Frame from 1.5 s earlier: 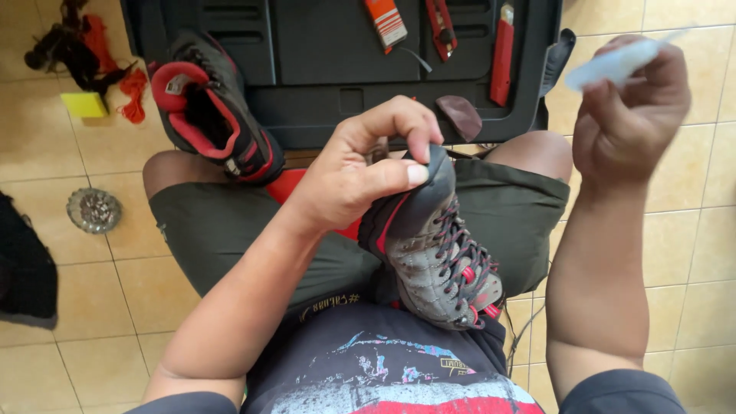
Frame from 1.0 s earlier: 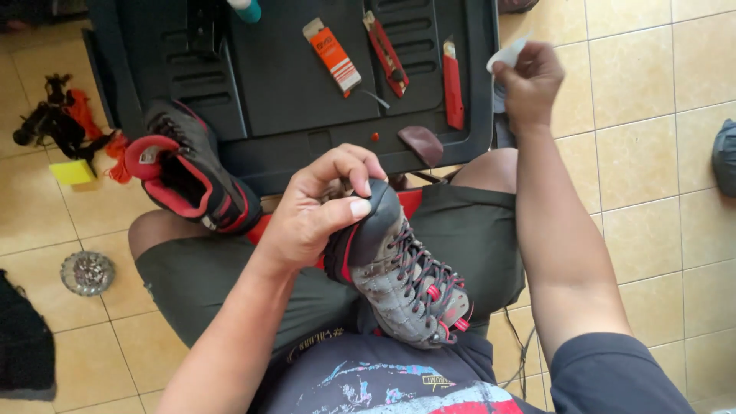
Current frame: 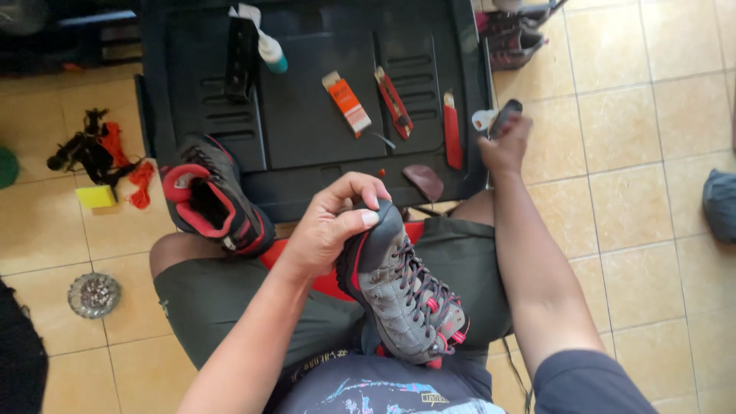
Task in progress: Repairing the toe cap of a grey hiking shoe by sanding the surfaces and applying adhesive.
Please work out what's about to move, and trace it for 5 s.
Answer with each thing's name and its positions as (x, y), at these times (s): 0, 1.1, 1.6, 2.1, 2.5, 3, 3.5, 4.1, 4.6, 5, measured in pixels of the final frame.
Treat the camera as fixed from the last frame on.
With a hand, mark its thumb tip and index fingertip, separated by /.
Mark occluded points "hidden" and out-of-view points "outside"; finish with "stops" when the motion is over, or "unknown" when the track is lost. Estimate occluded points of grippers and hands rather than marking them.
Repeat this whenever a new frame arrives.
grey hiking shoe: (400, 285) (401, 305) (393, 297) (397, 299) (398, 298) (410, 308) (397, 314) (385, 315) stops
left hand: (374, 214)/(372, 203) (384, 212)/(380, 202) (385, 203)/(386, 197) (403, 267)/(381, 217) (401, 239)/(393, 217) (395, 247)/(388, 221) (384, 253)/(368, 233) (380, 259)/(363, 238) stops
right hand: (482, 137)/(509, 117) (389, 257)/(382, 219) (391, 244)/(388, 218) (395, 245)/(398, 213) (395, 236)/(400, 212) (388, 249)/(390, 225) (375, 253)/(372, 234) stops

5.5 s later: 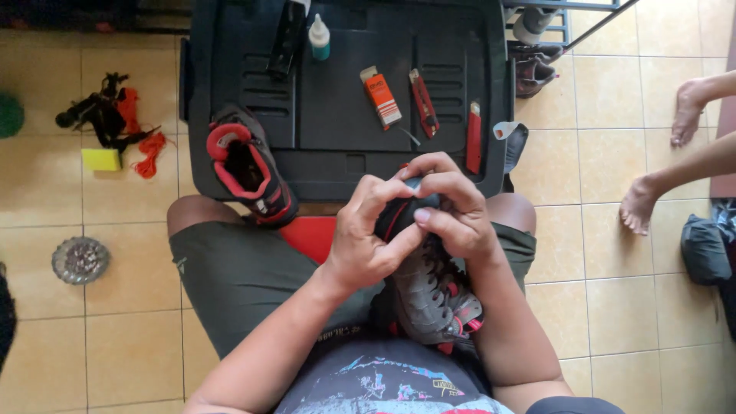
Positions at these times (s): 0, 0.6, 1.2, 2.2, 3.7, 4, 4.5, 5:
grey hiking shoe: (428, 274) (391, 238) (371, 260) (345, 270) (346, 275) stops
piece of brown sandpaper: hidden (450, 176) (442, 170) (408, 217) (406, 214) (405, 209) (407, 173) (396, 177)
left hand: (425, 221)/(413, 191) (363, 171)/(343, 152) (386, 208)/(371, 182) (380, 226)/(362, 200) (387, 232)/(371, 207) (385, 231)/(368, 205) (382, 234)/(367, 207) (380, 237)/(356, 203)
right hand: (421, 213)/(418, 197) (482, 128)/(478, 126) (435, 175)/(445, 169) (399, 215)/(391, 205) (415, 204)/(397, 214) (418, 198)/(405, 206) (389, 201)/(387, 150) (381, 204)/(375, 158)

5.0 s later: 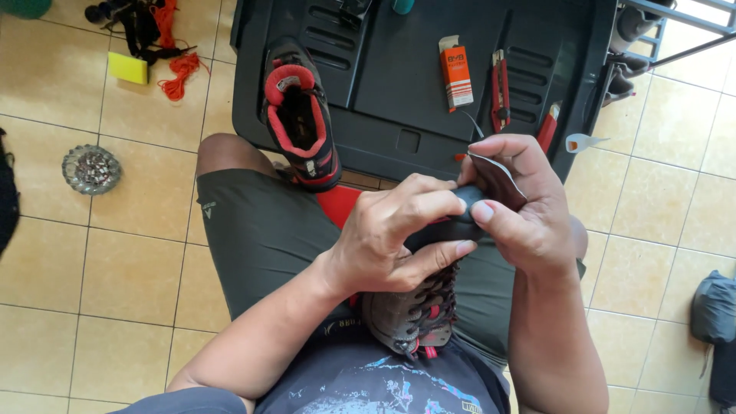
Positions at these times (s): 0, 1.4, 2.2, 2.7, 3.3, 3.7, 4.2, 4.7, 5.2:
grey hiking shoe: (419, 282) (420, 252) (421, 251) (419, 253) (418, 254) (421, 253) (414, 243) (416, 241) (415, 248)
piece of brown sandpaper: (498, 179) (481, 149) (482, 148) (479, 148) (477, 148) (477, 147) stops
left hand: (472, 248)/(461, 204) (470, 204)/(448, 151) (467, 200)/(473, 165) (471, 196)/(475, 173) (468, 195)/(467, 170) (466, 195)/(464, 169) (451, 202)/(447, 176) (451, 200)/(446, 176) (465, 193)/(462, 163)
right hand: (478, 209)/(479, 150) (475, 165)/(468, 134) (479, 160)/(470, 129) (476, 161)/(468, 131) (472, 162)/(465, 130) stops

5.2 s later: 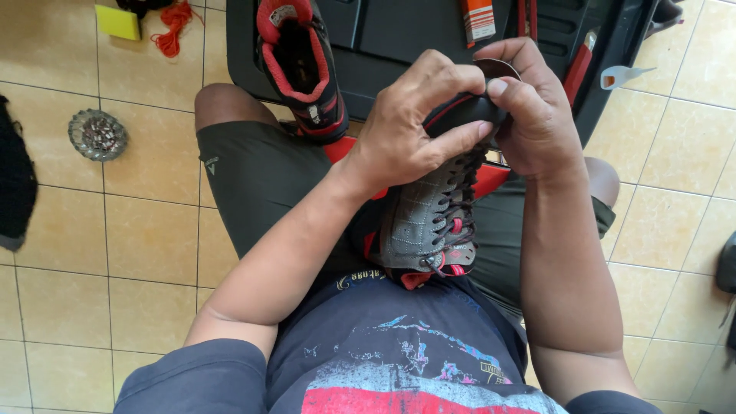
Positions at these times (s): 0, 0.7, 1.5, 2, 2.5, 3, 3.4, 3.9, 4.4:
left hand: (488, 127)/(485, 89) (478, 98)/(481, 97) (486, 123)/(484, 94) (488, 125)/(487, 94) (480, 123)/(476, 99) (462, 95)/(479, 36) (462, 106)/(494, 47) (458, 106)/(486, 49) (458, 109)/(477, 55)
right hand: (493, 86)/(484, 57) (497, 87)/(478, 61) (486, 91)/(475, 60) (488, 92)/(477, 61) (493, 98)/(483, 60) (484, 106)/(481, 50) (490, 109)/(483, 56) (502, 110)/(485, 47) (488, 116)/(479, 51)

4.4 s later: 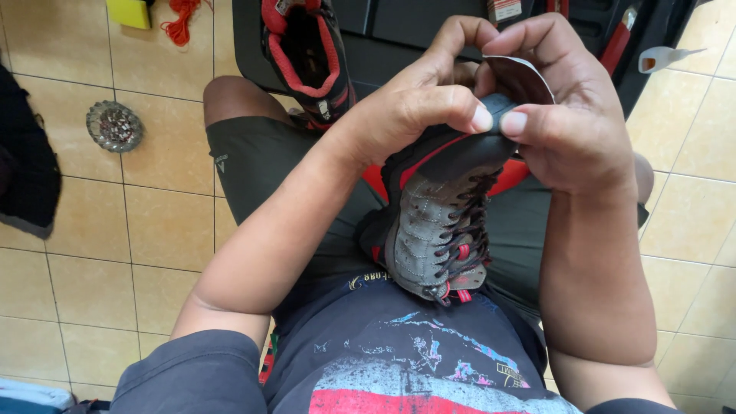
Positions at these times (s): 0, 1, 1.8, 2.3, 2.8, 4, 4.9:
piece of brown sandpaper: (520, 79) (513, 77) (511, 76) (512, 79) (512, 78) (503, 63) (510, 74)
left hand: (475, 116)/(498, 55) (476, 110)/(494, 57) (475, 110)/(493, 57) (477, 113)/(494, 58) (475, 113)/(494, 58) (482, 97)/(494, 43) (483, 110)/(500, 57)
right hand: (509, 125)/(501, 49) (515, 125)/(495, 49) (500, 112)/(492, 51) (500, 111)/(493, 51) (500, 113)/(492, 52) (500, 95)/(493, 44) (491, 102)/(493, 47)

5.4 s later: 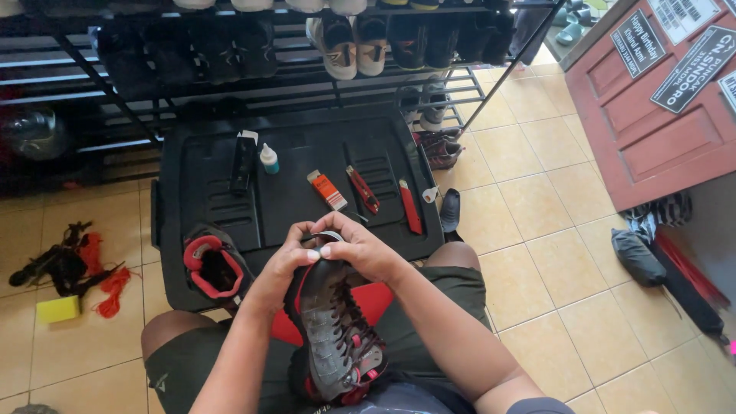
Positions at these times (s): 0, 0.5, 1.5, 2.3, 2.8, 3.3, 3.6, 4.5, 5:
grey hiking shoe: (333, 322) (333, 323) (320, 318) (324, 314) (330, 313) (325, 316) (326, 318) (313, 320) (321, 314)
piece of brown sandpaper: (327, 237) (325, 236) (319, 232) (323, 232) (333, 231) (326, 232) (327, 232) (344, 234) (371, 231)
left hand: (316, 257)/(319, 229) (315, 253)/(318, 225) (310, 249)/(312, 226) (314, 245)/(315, 226) (324, 245)/(324, 226) (315, 246)/(317, 224) (332, 268)/(314, 244) (289, 269)/(274, 245) (318, 280)/(301, 254)
right hand: (321, 254)/(313, 232) (320, 251)/(311, 229) (320, 248)/(308, 230) (324, 247)/(312, 228) (335, 246)/(324, 228) (327, 248)/(314, 229) (328, 247)/(316, 226) (347, 247)/(338, 221) (357, 255)/(363, 213)

